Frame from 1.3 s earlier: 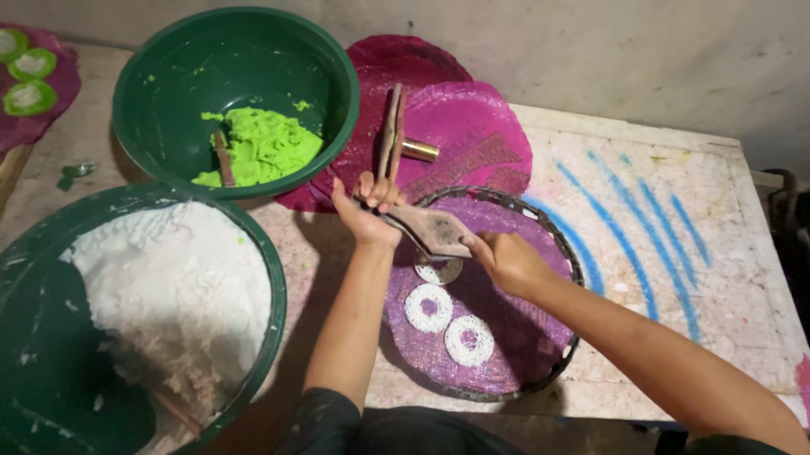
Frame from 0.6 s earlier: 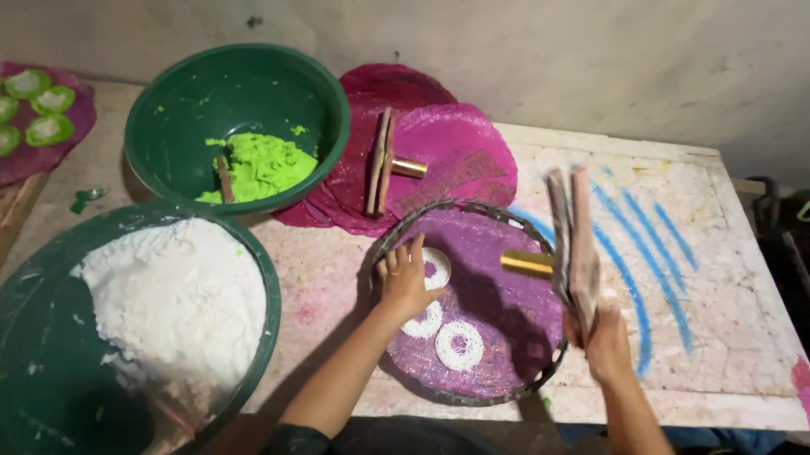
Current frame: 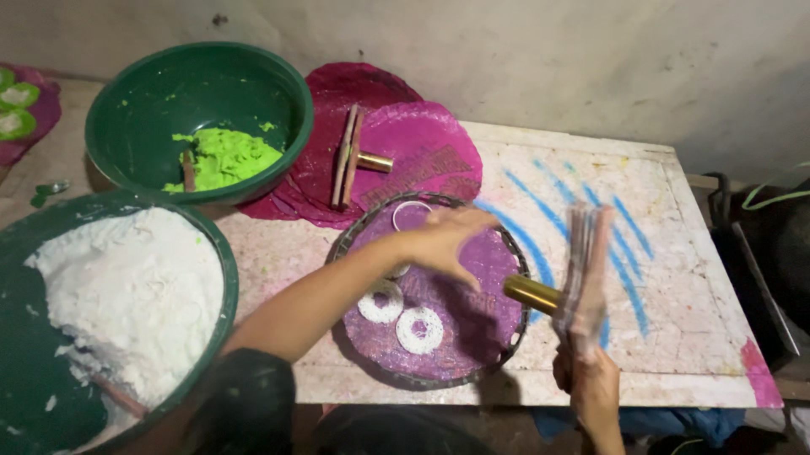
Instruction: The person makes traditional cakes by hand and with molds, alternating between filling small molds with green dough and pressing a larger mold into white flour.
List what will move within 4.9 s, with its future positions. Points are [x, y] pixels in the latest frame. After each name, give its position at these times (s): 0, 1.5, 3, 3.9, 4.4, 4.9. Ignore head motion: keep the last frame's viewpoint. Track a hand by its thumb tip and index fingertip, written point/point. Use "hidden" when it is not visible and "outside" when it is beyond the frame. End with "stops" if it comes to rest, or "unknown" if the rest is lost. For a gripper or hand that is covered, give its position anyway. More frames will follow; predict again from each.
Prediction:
wooden dough press with brass barrel: [577, 297] outside outside outside outside outside
wooden-handled knife coated in white dough: [111, 389] [57, 380] [50, 332] [80, 367] outside outside
left hand: [472, 289]/[489, 216] outside outside outside outside outside
right hand: [590, 337]/[562, 348] [57, 365]/[69, 340] [79, 327]/[43, 328] [84, 379]/[67, 368] outside outside

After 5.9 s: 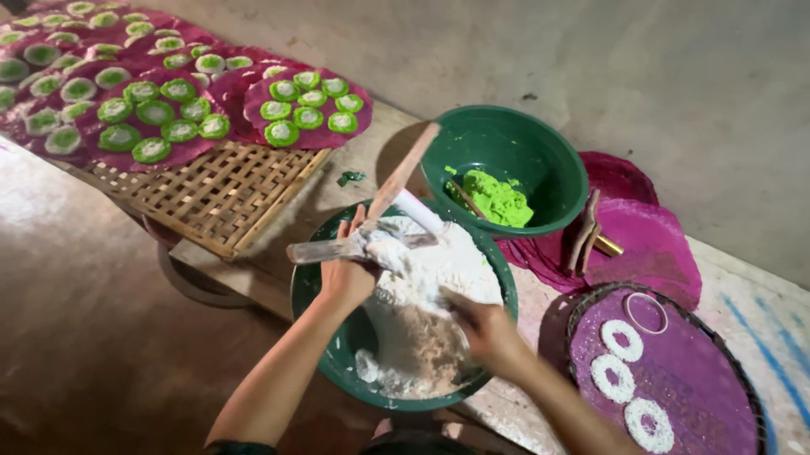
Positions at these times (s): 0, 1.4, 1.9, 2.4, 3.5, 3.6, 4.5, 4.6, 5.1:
wooden dough press with brass barrel: [377, 235] [376, 280] [355, 250] [364, 238] [652, 420] outside outside outside outside
round woven tray with purple liner: [664, 378] [664, 378] [664, 378] [664, 378] [664, 378] [664, 378] [649, 410] [661, 413] [676, 404]
wooden-handled knife coated in white dough: [439, 297] [442, 283] [447, 254] [442, 276] [408, 357] stops
left hand: [384, 260]/[371, 214] [366, 271]/[372, 255] [365, 258]/[361, 236] [380, 262]/[370, 228] [608, 437]/[613, 402] outside/[649, 430] [606, 316]/[604, 311] [591, 332]/[587, 322] [608, 400]/[590, 364]
right hand: [449, 323]/[438, 288] [493, 304]/[481, 294] [480, 279]/[462, 255] [443, 287]/[435, 265] [774, 449]/outside outside outside outside outside

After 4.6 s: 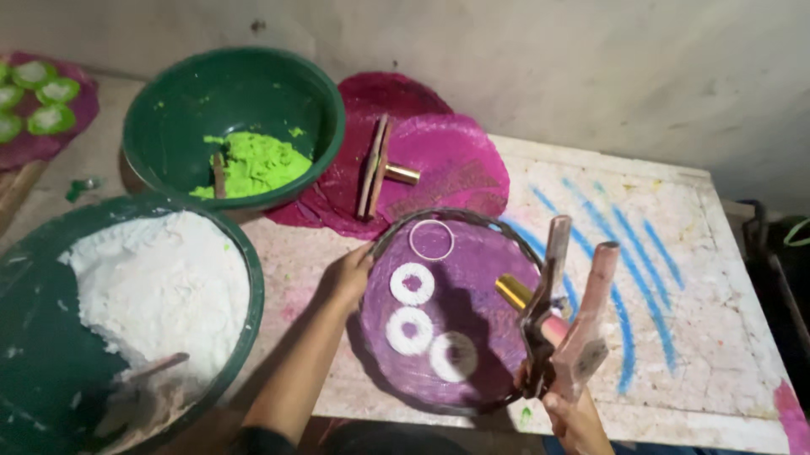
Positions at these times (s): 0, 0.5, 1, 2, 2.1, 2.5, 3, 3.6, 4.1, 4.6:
wooden dough press with brass barrel: [558, 329] [543, 313] [543, 310] [440, 288] [434, 281] [423, 280] [411, 265] [512, 273] [549, 284] [456, 255]
thin white plastic ring: [432, 240] [432, 240] [432, 240] [432, 240] [432, 240] [432, 240] [432, 240] [409, 304] [430, 263] [427, 263]
left hand: [368, 265]/[369, 254] [386, 327]/[372, 297] [386, 332]/[360, 289] [341, 225]/[364, 215] [334, 222]/[350, 219] [333, 231]/[345, 232] [325, 207]/[338, 213] [404, 315]/[402, 254] [425, 285]/[417, 228] [369, 178]/[406, 184]
right hand: [550, 404]/[534, 363] [531, 374]/[519, 338] [531, 370]/[523, 333] [487, 293]/[480, 337] [475, 284]/[483, 322] [452, 285]/[470, 323] [440, 279]/[451, 299] [557, 288]/[531, 323] [594, 309]/[544, 319] [497, 266]/[495, 308]

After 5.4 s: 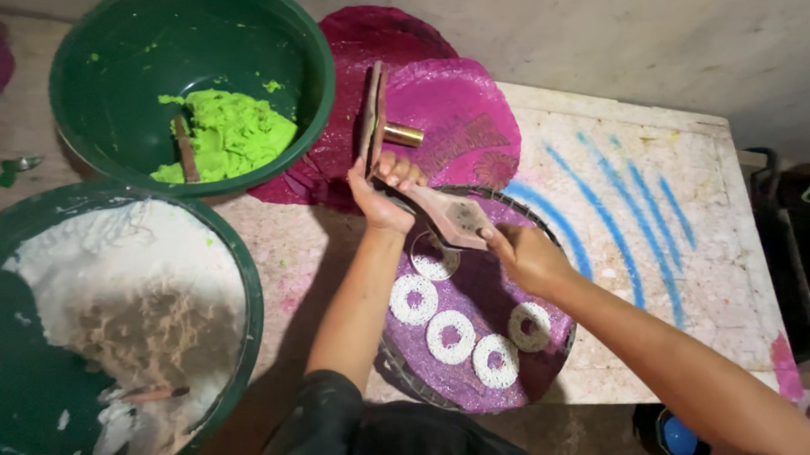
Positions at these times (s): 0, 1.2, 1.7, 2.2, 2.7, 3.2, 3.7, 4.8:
wooden dough press with brass barrel: [453, 221] [638, 313] [669, 343] [493, 401] outside outside outside outside
thin white plastic ring: [435, 255] [441, 262] [483, 282] [452, 283] stops
wooden-handled knife coated in white dough: [142, 397] [142, 397] [142, 397] [142, 397] [142, 397] [142, 397] [106, 374] [94, 373]
left hand: [360, 158]/[383, 176] [452, 294]/[439, 222] [484, 320]/[483, 291] [474, 419]/[472, 384] outside outside outside outside
right hand: [485, 229]/[494, 247] [679, 365]/[610, 350] [706, 394]/[635, 373] [551, 450]/[547, 403] outside outside [74, 412]/[55, 394] [34, 430]/[48, 409]

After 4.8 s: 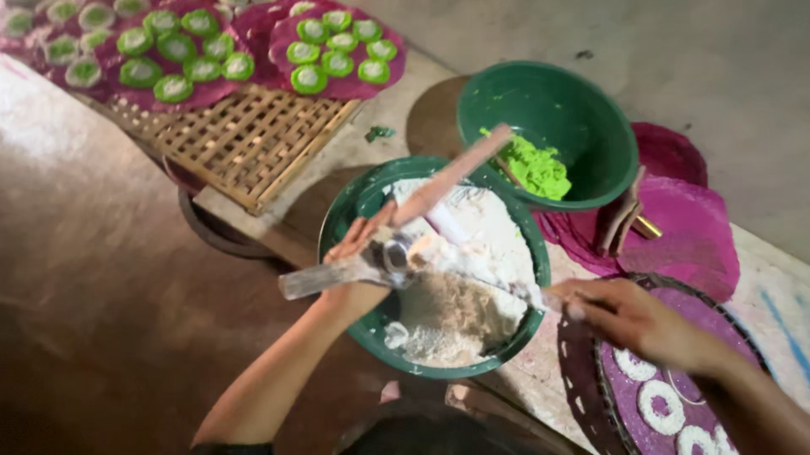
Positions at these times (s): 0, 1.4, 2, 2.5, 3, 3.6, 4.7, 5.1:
wooden dough press with brass barrel: [392, 248] [424, 254] [381, 201] [410, 232] [338, 204] [592, 362] outside outside
wooden-handled knife coated in white dough: [532, 296] [513, 291] [461, 293] [484, 261] [502, 295] hidden [475, 338] [475, 338]
left hand: [408, 268]/[400, 224] [417, 277]/[425, 230] [392, 225]/[383, 184] [404, 241]/[396, 195] [348, 226]/[348, 205] [533, 381]/[539, 348] outside [809, 360]/outside
right hand: [566, 309]/[541, 302] [476, 300]/[469, 281] [483, 313]/[472, 291] [500, 278]/[493, 263] [528, 322]/[507, 289] [767, 384]/[711, 279] outside outside

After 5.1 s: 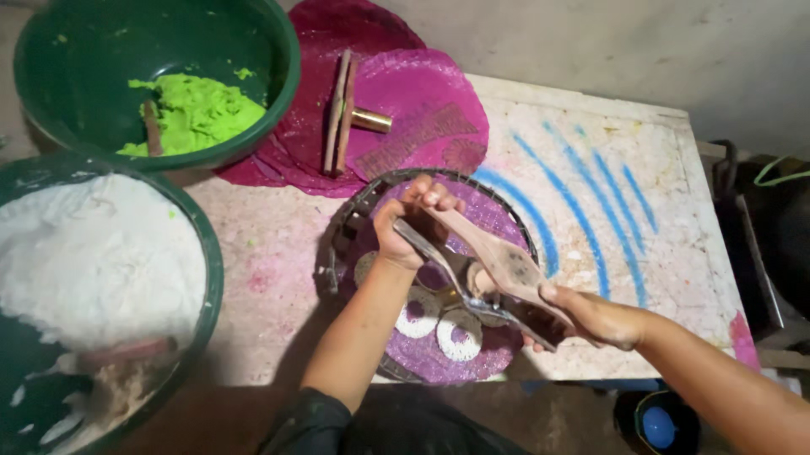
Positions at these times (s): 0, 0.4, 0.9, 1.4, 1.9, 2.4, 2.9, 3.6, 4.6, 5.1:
wooden dough press with brass barrel: [494, 276] [458, 245] [465, 230] [473, 252] [614, 285] [643, 316] [522, 266] [511, 235] [617, 279] [632, 314]
thin white plastic ring: [433, 272] [433, 272] [433, 272] [433, 272] [439, 267] [485, 250] [480, 251] [480, 251] [483, 251] [465, 216]
left hand: [400, 204]/[420, 195] [362, 176]/[379, 176] [382, 163]/[396, 166] [393, 175]/[417, 178] [444, 297]/[444, 224] [487, 277]/[494, 212] [458, 159]/[508, 171] [441, 163]/[454, 178] [477, 284]/[497, 220] [468, 260]/[489, 174]
right hand: [543, 287]/[519, 322] [503, 253]/[496, 300] [507, 246]/[508, 276] [518, 263]/[517, 299] [663, 326]/[579, 316] [687, 369]/[596, 341] [567, 281]/[541, 317] [541, 246]/[543, 273] [657, 320]/[596, 326] [648, 360]/[600, 354]

